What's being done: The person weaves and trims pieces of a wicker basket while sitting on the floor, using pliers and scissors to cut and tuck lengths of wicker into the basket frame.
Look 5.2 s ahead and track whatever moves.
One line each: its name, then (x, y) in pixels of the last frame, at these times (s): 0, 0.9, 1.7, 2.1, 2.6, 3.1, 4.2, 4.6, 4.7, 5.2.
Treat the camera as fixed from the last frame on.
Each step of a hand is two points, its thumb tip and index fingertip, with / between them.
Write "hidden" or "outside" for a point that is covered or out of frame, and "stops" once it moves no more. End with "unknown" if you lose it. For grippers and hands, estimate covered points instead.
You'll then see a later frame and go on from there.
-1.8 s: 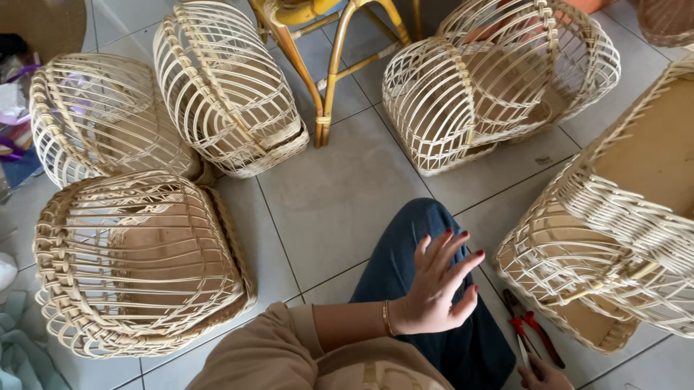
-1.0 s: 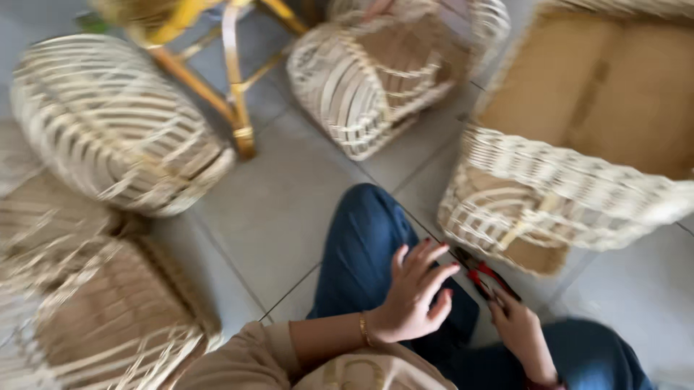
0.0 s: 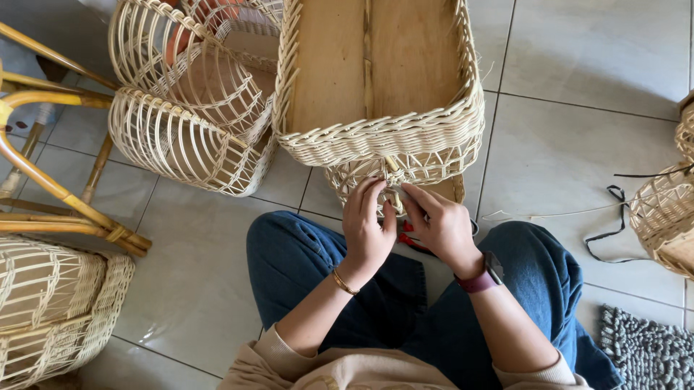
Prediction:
black-handled scissors: (447, 220) (465, 202) (444, 232) (469, 219) (468, 213) (467, 209) (453, 249) (455, 247) stops
left hand: (387, 207)/(387, 188) (392, 189)/(389, 188) (388, 189)/(388, 189) (389, 195)/(396, 185) (392, 192)/(401, 186) (390, 188)/(402, 185) (379, 203)/(369, 190) (390, 210)/(377, 187) (391, 210)/(379, 186) (391, 213)/(382, 191)
right hand: (404, 206)/(401, 189) (426, 199)/(419, 185) (403, 194)/(404, 217) (412, 202)/(429, 213) (413, 201)/(425, 209) (411, 199)/(422, 206) (408, 224)/(408, 189) (412, 224)/(405, 194) stops

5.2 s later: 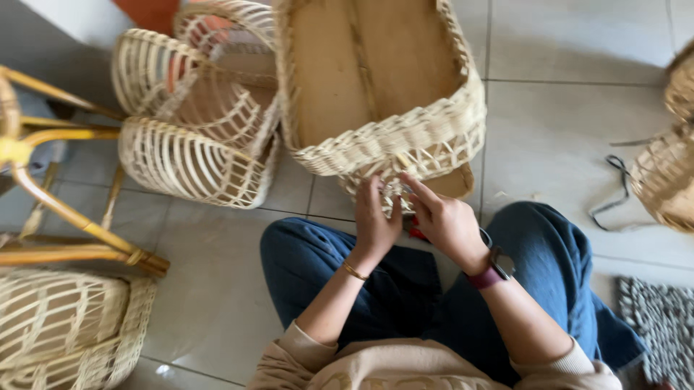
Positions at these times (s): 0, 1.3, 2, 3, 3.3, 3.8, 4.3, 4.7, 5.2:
black-handled scissors: (461, 222) hidden (443, 211) (444, 211) (444, 209) (488, 196) (492, 183) (479, 182) (492, 177)
left hand: (394, 203)/(382, 182) (318, 307)/(337, 332) (406, 194)/(396, 177) (406, 183)/(404, 189) (409, 183)/(406, 191) (406, 184)/(402, 193) (404, 183)/(399, 195) (409, 192)/(407, 188) (410, 187)/(405, 187)
right hand: (412, 206)/(402, 181) (439, 213)/(430, 189) (427, 202)/(423, 196) (423, 196)/(418, 197) (423, 196)/(419, 195) (435, 192)/(432, 188) (442, 191)/(439, 191) (428, 184)/(428, 192) (443, 194)/(440, 190)

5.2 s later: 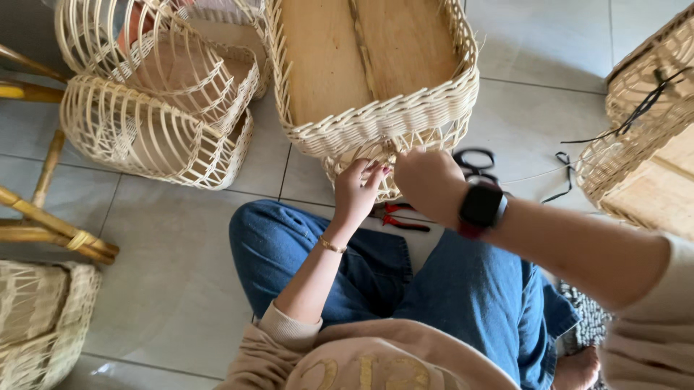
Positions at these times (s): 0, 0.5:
black-handled scissors: (460, 167) (459, 181)

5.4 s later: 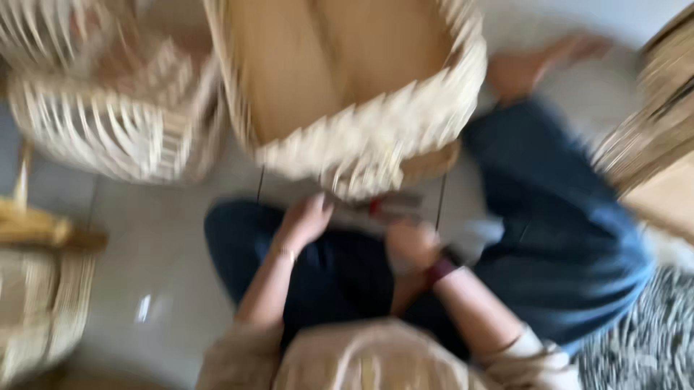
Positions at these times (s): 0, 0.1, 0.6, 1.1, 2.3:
black-handled scissors: (403, 225) (404, 235) (417, 203) (418, 197) hidden
left hand: (333, 219)/(328, 225) (341, 227)/(336, 231) (393, 172)/(393, 161) stops
right hand: (388, 237)/(394, 246) (394, 241)/(406, 246) (415, 218)/(415, 187) (411, 188)/(407, 160) (410, 162)/(408, 168)

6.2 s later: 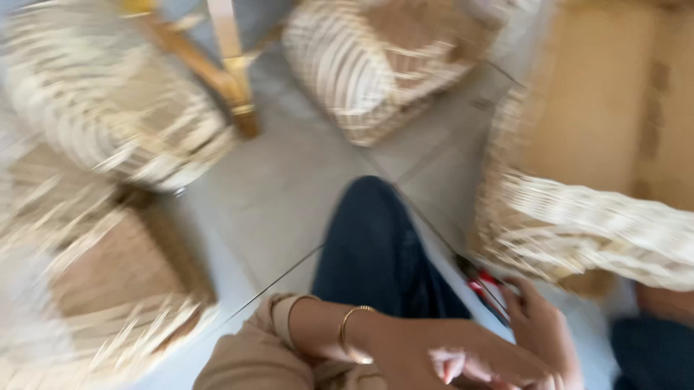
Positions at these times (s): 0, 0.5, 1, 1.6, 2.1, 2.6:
black-handled scissors: (512, 298) (505, 293) (504, 276) (503, 248) (501, 232) hidden
left hand: outside (173, 134)/(146, 88) (324, 103)/(325, 95) (451, 193)/(451, 184) (445, 184)/(441, 160) (476, 185)/(472, 175)
right hand: (506, 297)/(504, 287) (516, 271)/(513, 261) (503, 289)/(513, 272) (477, 215)/(475, 206) (494, 230)/(484, 195) (501, 225)/(485, 181)

